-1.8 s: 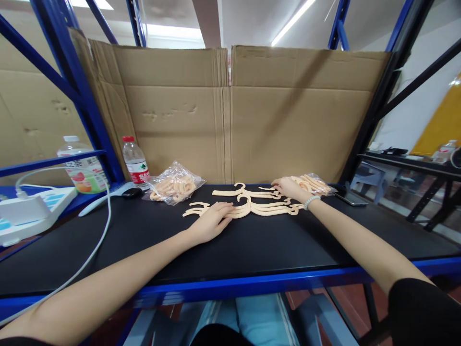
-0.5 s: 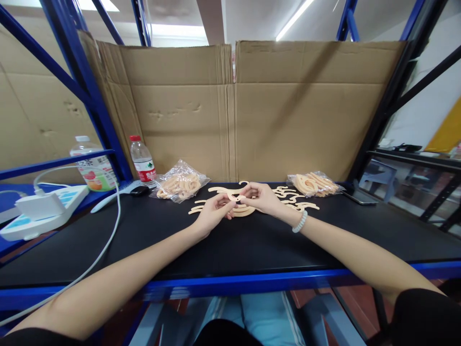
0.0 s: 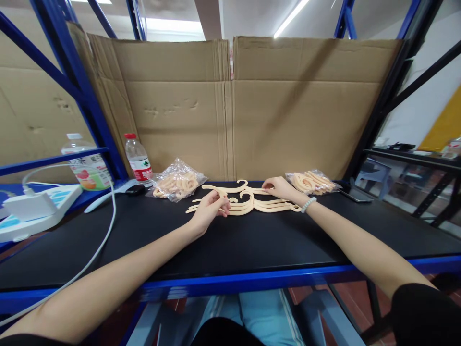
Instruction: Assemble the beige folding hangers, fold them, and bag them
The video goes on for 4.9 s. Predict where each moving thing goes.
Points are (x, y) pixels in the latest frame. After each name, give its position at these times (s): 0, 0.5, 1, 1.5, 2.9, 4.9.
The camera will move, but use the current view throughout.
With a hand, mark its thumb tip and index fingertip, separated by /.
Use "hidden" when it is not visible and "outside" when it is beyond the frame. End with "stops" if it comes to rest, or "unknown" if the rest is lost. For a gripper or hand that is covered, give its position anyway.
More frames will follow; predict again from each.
beige folding hanger: (246, 190) (245, 185) (263, 174) (259, 178) (262, 179) (254, 179)
small beige hanger end piece: (215, 198) (210, 189) (206, 184) (203, 178) (214, 179) (206, 178)
left hand: (230, 200)/(226, 200) (229, 196)/(225, 196) (221, 190)/(217, 189) (219, 189)/(212, 190) (221, 193)/(220, 194) (213, 190)/(209, 188)
right hand: (265, 189)/(262, 190) (263, 189)/(264, 190) (280, 183)/(278, 184) (276, 191)/(274, 190) (277, 194)/(276, 192) (273, 188)/(268, 187)

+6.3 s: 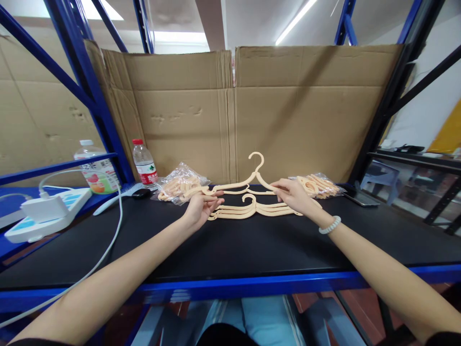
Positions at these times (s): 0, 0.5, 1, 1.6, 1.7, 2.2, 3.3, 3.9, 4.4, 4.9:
beige folding hanger: (256, 174) (251, 199) (256, 213) stops
beige folding hanger: (248, 190) (248, 190) (248, 190) (248, 190) (248, 190) (248, 190) (246, 190) (258, 172) (268, 183) (270, 184)
small beige hanger end piece: (200, 190) (199, 222) (197, 223) (198, 218) (198, 218) (198, 218) hidden hidden hidden hidden
small beige hanger end piece: hidden hidden hidden hidden hidden (273, 190) (227, 188) (203, 186) (208, 186) (212, 185)
left hand: (217, 200)/(211, 195) (246, 240)/(252, 244) (240, 231)/(247, 237) (240, 232)/(246, 235) (240, 232)/(246, 235) (240, 232)/(247, 235) (232, 198)/(231, 201) (225, 195)/(223, 192) (225, 191)/(222, 195) (228, 196)/(223, 199)
right hand: (274, 190)/(268, 189) (273, 208)/(270, 208) (280, 223)/(280, 222) (290, 186)/(282, 185) (288, 186)/(278, 185) (277, 190)/(275, 191) (248, 190)/(243, 184) (269, 182)/(267, 179) (273, 191)/(275, 193) (275, 190)/(275, 193)

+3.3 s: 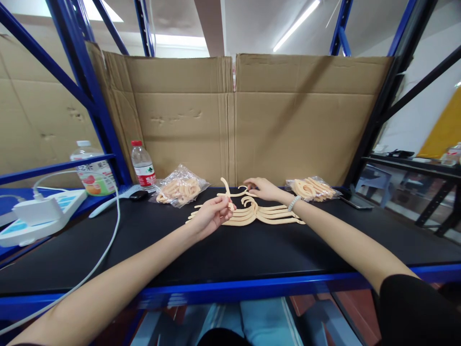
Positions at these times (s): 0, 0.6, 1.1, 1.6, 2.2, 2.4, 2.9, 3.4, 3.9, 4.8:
beige folding hanger: (256, 216) (256, 216) (256, 216) (256, 216) (256, 216) (256, 216) (256, 216) (256, 216) (255, 216) (247, 200)
beige folding hanger: (246, 193) (257, 176) (268, 187) (270, 188) (268, 192) (266, 190) (267, 181) (259, 214) (256, 223) (248, 204)
beige folding hanger: (256, 212) (256, 212) (256, 212) (256, 212) (256, 212) (256, 212) (256, 212) (256, 212) (255, 212) (247, 198)
beige folding hanger: (255, 209) (255, 209) (255, 209) (255, 209) (255, 209) (255, 209) (255, 209) (255, 209) (254, 209) (246, 195)
beige folding hanger: (254, 206) (254, 206) (254, 206) (254, 206) (254, 206) (254, 206) (254, 206) (254, 206) (253, 206) (245, 193)
small beige hanger end piece: (228, 191) (203, 189) (208, 189) (212, 188) (211, 187) (208, 190) (204, 192) (197, 235) (194, 229) hidden
left hand: (232, 201)/(231, 204) (225, 198)/(223, 195) (226, 194)/(222, 198) (228, 199)/(223, 202) (229, 202)/(220, 201) (226, 201)/(219, 200) (246, 222)/(237, 225) (253, 254)/(254, 257) (245, 233)/(246, 218) (239, 206)/(237, 196)
right hand: (247, 193)/(242, 188) (268, 186)/(266, 183) (273, 194)/(274, 196) (274, 193)/(275, 196) (273, 196)/(271, 195) (271, 197)/(268, 195) (272, 191)/(270, 192) (264, 221)/(270, 226) (257, 223)/(260, 209) (247, 202)/(255, 191)

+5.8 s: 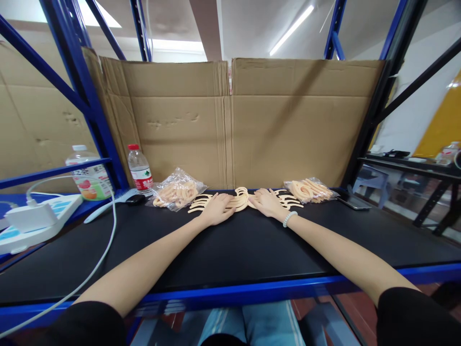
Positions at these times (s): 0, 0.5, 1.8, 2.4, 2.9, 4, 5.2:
left hand: (235, 209)/(235, 200) (235, 209)/(234, 207) (232, 209)/(233, 210) (231, 209)/(233, 211) (231, 209)/(233, 211) (232, 210)/(233, 211) (228, 222)/(230, 220)
right hand: (250, 199)/(253, 197) (252, 195)/(254, 200) (259, 196)/(258, 199) (270, 202)/(266, 203) (277, 198)/(274, 200) (280, 205)/(277, 207) (274, 205)/(274, 205)

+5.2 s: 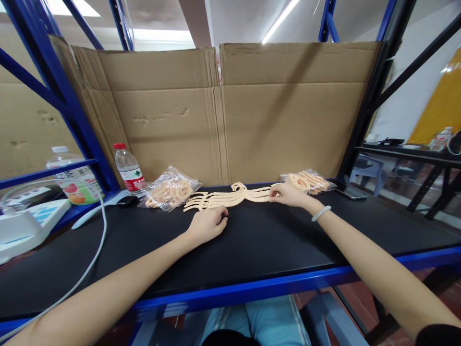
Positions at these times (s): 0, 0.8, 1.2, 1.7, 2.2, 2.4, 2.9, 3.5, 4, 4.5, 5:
beige folding hanger: (245, 198) (252, 174) (240, 187) (241, 189) (238, 187) (239, 187) (242, 206) (242, 215) (242, 223) (241, 229) (238, 232)
left hand: (224, 219)/(226, 218) (218, 196)/(212, 199) (229, 208)/(228, 198) (225, 205)/(227, 202) (223, 201)/(222, 198) (221, 199)/(215, 196) (230, 202)/(225, 200) (234, 205)/(230, 203) (238, 209)/(237, 207) (238, 213)/(236, 218) (234, 222)/(244, 223)
right hand: (271, 199)/(271, 200) (278, 182)/(280, 184) (269, 189)/(269, 191) (270, 184)/(267, 185) (266, 190)/(262, 185) (267, 187)/(265, 179) (254, 190)/(252, 194) (242, 209)/(239, 201) (236, 215)/(230, 211) (239, 213)/(251, 223) (243, 212)/(252, 220)

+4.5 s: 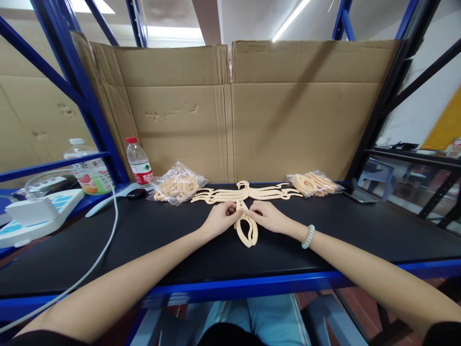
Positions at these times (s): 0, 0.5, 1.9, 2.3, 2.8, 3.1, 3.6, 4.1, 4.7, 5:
beige folding hanger: (249, 195) (249, 195) (249, 195) (249, 195) (249, 195) (248, 189) (247, 182) (247, 188) (246, 182) (248, 183)
left hand: (244, 210)/(242, 215) (239, 219)/(250, 220) (220, 204)/(221, 200) (220, 204)/(220, 201) (218, 202)/(218, 204) (223, 203)/(223, 198) (220, 196)/(225, 194) (225, 199)/(227, 198) (227, 197)/(226, 191) (224, 191)/(220, 182)
right hand: (244, 210)/(256, 221) (249, 210)/(257, 218) (281, 198)/(277, 197) (278, 200)/(276, 198) (280, 198)/(279, 200) (278, 195)/(278, 196) (275, 191)/(272, 193) (276, 190)/(271, 192) (274, 189)/(275, 183) (278, 182)/(280, 176)

